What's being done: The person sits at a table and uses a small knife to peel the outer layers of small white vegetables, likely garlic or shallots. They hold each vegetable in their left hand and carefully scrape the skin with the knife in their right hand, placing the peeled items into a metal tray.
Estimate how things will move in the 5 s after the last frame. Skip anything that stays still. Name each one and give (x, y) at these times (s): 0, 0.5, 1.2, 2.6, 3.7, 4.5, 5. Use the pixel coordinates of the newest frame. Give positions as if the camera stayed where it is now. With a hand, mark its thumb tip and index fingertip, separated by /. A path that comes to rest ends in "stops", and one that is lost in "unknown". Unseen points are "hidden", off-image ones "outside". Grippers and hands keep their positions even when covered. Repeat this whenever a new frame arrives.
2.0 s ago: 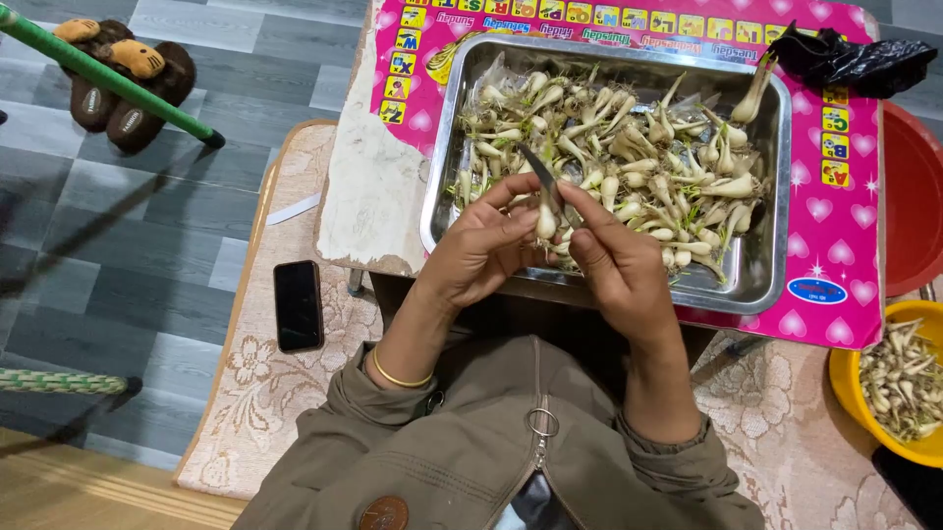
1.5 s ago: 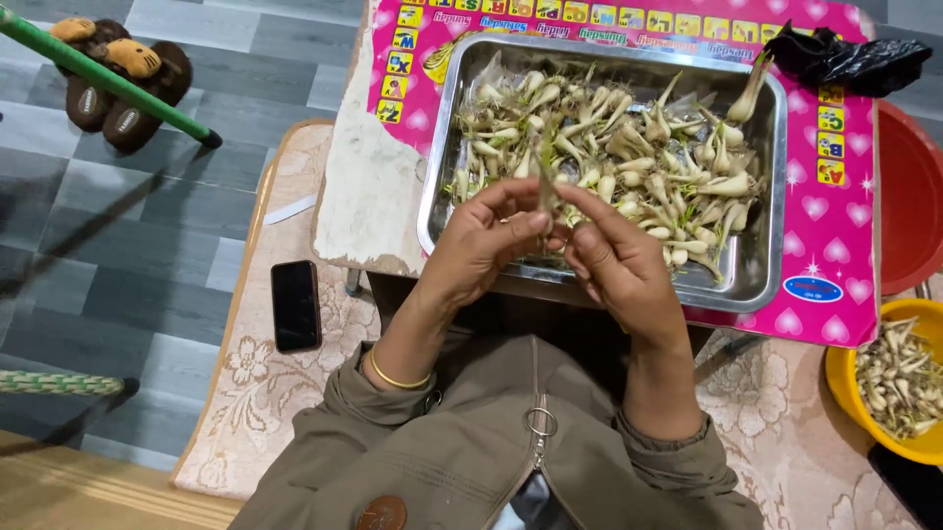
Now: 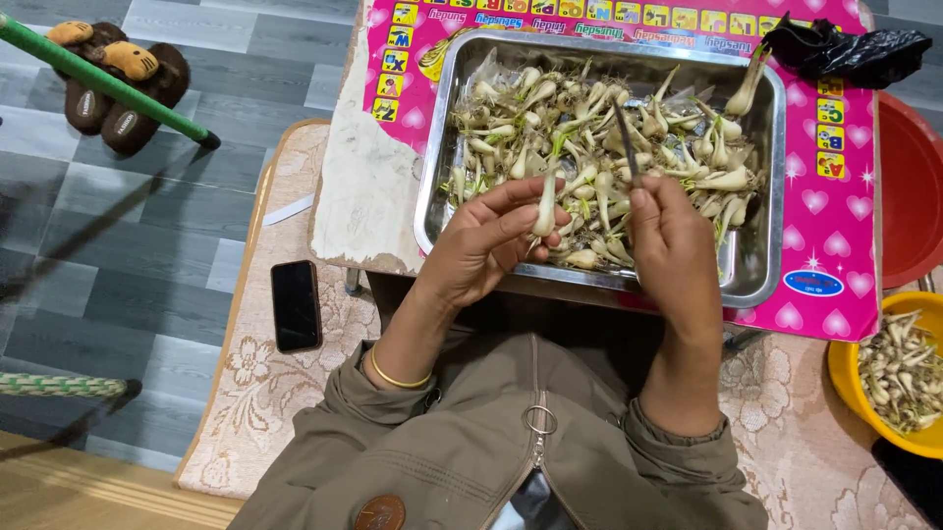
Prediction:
small paring knife: (635, 174) (580, 225) (549, 183) (629, 171) (573, 204) (553, 160) (625, 161)
small white shallot bulb: (545, 211) (544, 223) (534, 204) (530, 199) (531, 194) (530, 185) (531, 176)
left hand: (537, 211)/(555, 182) (536, 219)/(553, 199) (535, 200)/(545, 186) (523, 198)/(533, 181) (511, 193)/(521, 192) (521, 193)/(526, 196) (505, 190)/(520, 182)
right hand: (636, 197)/(623, 190) (606, 246)/(585, 187) (576, 229)/(554, 184) (632, 191)/(627, 195) (583, 228)/(570, 177) (566, 206)/(562, 156) (622, 188)/(609, 186)

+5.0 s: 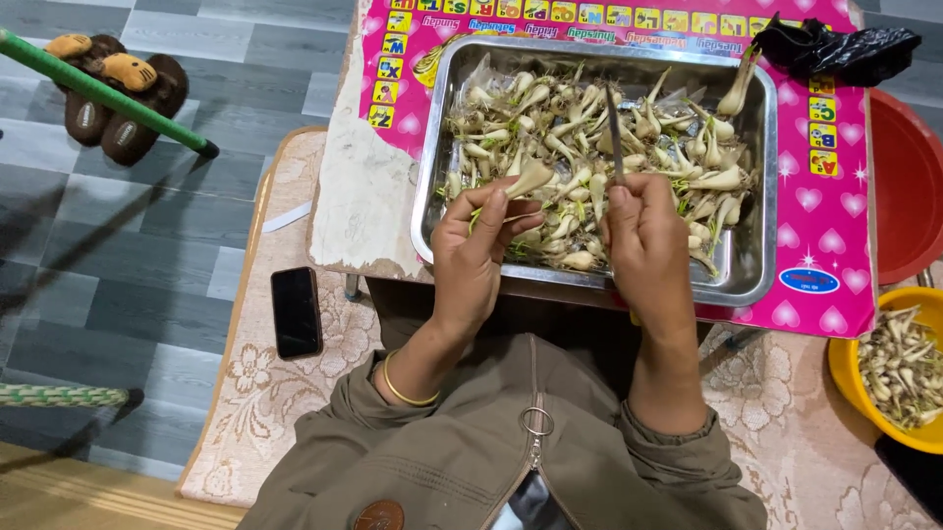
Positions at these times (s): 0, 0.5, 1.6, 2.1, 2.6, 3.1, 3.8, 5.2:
small paring knife: (619, 165) (578, 211) (591, 152) (552, 232) (530, 207) (626, 168) (545, 219) (540, 215)
small white shallot bulb: (526, 181) (542, 197) (537, 212) (512, 213) (514, 216) (525, 211) (515, 212) (516, 223)
left hand: (500, 196)/(515, 187) (501, 201)/(540, 194) (543, 219)/(544, 207) (526, 207)/(520, 190) (526, 213)/(526, 198) (539, 222)/(530, 192) (534, 219)/(522, 188) (532, 222)/(528, 203)
right hand: (617, 192)/(604, 189) (596, 222)/(579, 169) (608, 195)/(605, 157) (566, 257)/(571, 196) (548, 244)/(532, 194) (632, 194)/(626, 168) (558, 244)/(541, 183) (552, 251)/(536, 202)

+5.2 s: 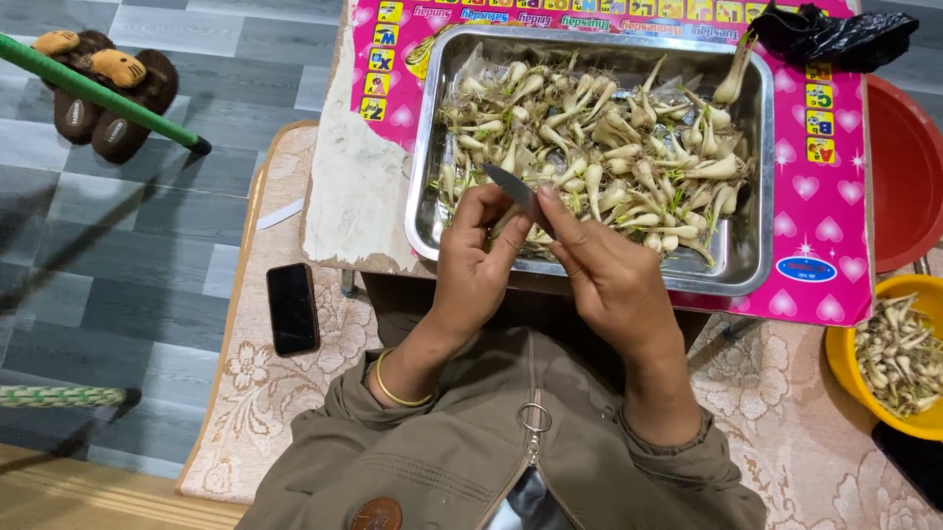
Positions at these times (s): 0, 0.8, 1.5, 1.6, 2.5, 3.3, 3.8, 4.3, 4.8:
small paring knife: (533, 206) (615, 175) (606, 212) (574, 227) (531, 226) (534, 227) (586, 183) (528, 227) (599, 163)
small white shallot bulb: (510, 215) (529, 205) (541, 209) (517, 221) (488, 229) (500, 216) (508, 212) (491, 216) (500, 206)
left hand: (525, 213)/(521, 194) (535, 213)/(533, 187) (557, 221)/(545, 178) (549, 220)/(540, 180) (516, 217)/(520, 181) (524, 220)/(520, 188) (525, 217)/(518, 188) (519, 212)/(515, 185) (514, 208)/(510, 182)
right hand: (546, 243)/(529, 192) (616, 198)/(650, 145) (611, 235)/(610, 164) (581, 245)/(579, 171) (545, 250)/(526, 200) (552, 249)/(525, 186) (597, 197)/(580, 158) (537, 250)/(522, 190) (604, 192)/(595, 172)

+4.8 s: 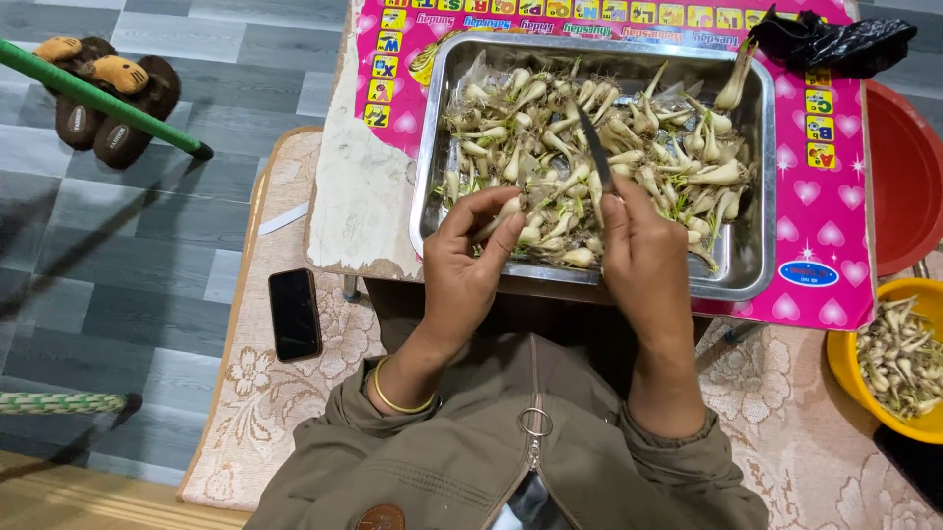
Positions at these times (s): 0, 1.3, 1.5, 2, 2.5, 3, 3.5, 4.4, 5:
small paring knife: (603, 169) (619, 165) (551, 222) (508, 203) (633, 164) (535, 239) (564, 192) (544, 243) (573, 175)
small white shallot bulb: (505, 212) (506, 209) (503, 206) (492, 217) (509, 211) (504, 217) (525, 226) (510, 226) (524, 231)
left hand: (519, 214)/(515, 189) (520, 219)/(504, 199) (518, 213)/(495, 183) (515, 215)/(509, 208) (519, 218)/(508, 196) (520, 221)/(514, 194) (537, 233)/(542, 210) (526, 230)/(518, 195) (540, 242)/(530, 218)
right hand: (608, 198)/(599, 178) (621, 196)/(612, 193) (566, 247)/(569, 185) (532, 246)/(515, 205) (637, 196)/(620, 184) (545, 258)/(533, 194) (581, 218)/(558, 195) (563, 273)/(540, 202) (584, 213)/(577, 159)

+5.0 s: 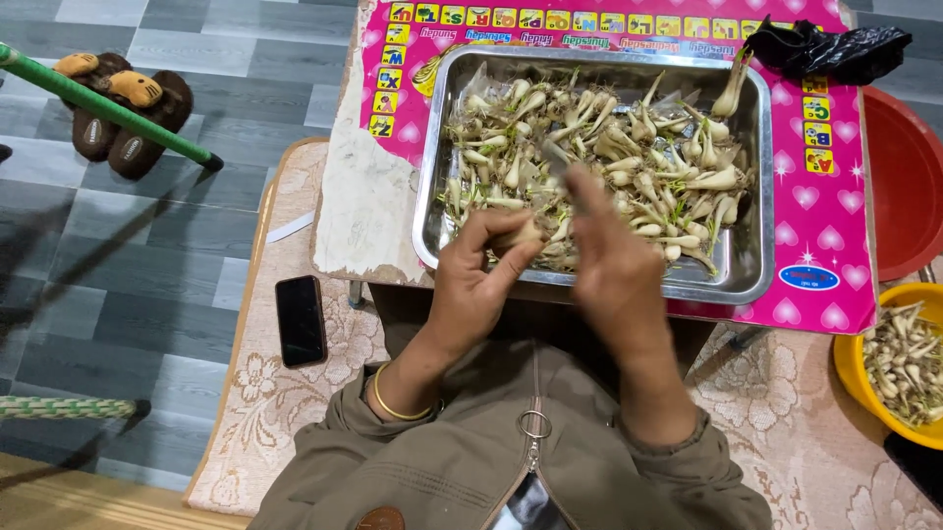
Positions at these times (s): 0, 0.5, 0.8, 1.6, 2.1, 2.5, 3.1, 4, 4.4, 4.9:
small paring knife: (570, 180) (540, 244) (534, 227) (541, 247) (530, 238) (608, 172) (541, 241) (597, 184) (537, 239) (524, 206)
small white shallot bulb: (523, 234) (509, 240) (510, 230) (507, 235) (505, 238) (511, 227) (495, 224) (506, 217) (497, 229) (509, 217)
left hand: (538, 245)/(528, 221) (526, 236)/(518, 209) (531, 238)/(519, 219) (528, 238)/(515, 209) (528, 244)/(513, 224) (530, 239)/(512, 212) (515, 223)/(512, 199) (516, 222)/(511, 195) (517, 226)/(516, 203) (514, 218)/(511, 205)
right hand: (581, 216)/(573, 164) (562, 271)/(538, 215) (558, 257)/(536, 217) (550, 269)/(532, 201) (547, 264)/(527, 217) (607, 203)/(601, 185) (552, 260)/(541, 196) (605, 211)/(599, 201) (551, 270)/(531, 216) (543, 240)/(531, 193)

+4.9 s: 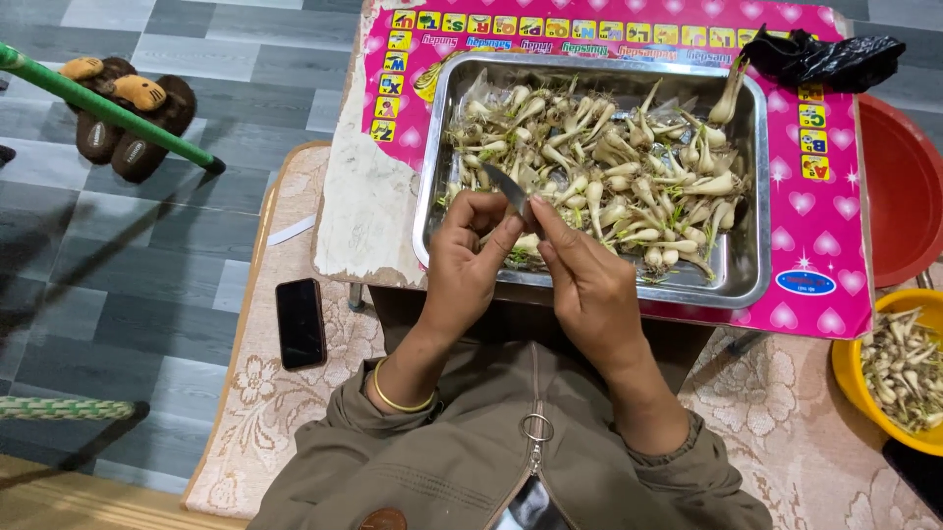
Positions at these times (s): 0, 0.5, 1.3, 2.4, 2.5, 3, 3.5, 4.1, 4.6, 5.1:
small paring knife: (523, 208) (624, 165) (546, 238) (520, 216) (521, 207) (596, 191) (529, 233) (578, 214) (541, 206) (555, 243)
small white shallot bulb: (508, 218) (522, 219) (512, 221) (503, 229) (506, 226) (514, 207) (510, 222) (515, 221) (526, 229) (516, 232)
left hand: (513, 219)/(511, 207) (528, 225)/(526, 204) (524, 229)/(519, 199) (514, 225)/(506, 217) (523, 222)/(511, 210) (522, 218)/(521, 188) (519, 225)/(526, 202) (521, 226)/(527, 204) (531, 230)/(540, 215) (540, 233)/(547, 198)
right hand: (542, 241)/(530, 195) (635, 195)/(631, 161) (557, 264)/(574, 196) (543, 258)/(525, 212) (550, 255)/(535, 209) (596, 216)/(610, 201) (541, 261)/(522, 211) (587, 244)/(581, 188) (567, 248)/(553, 203) (573, 267)/(553, 209)

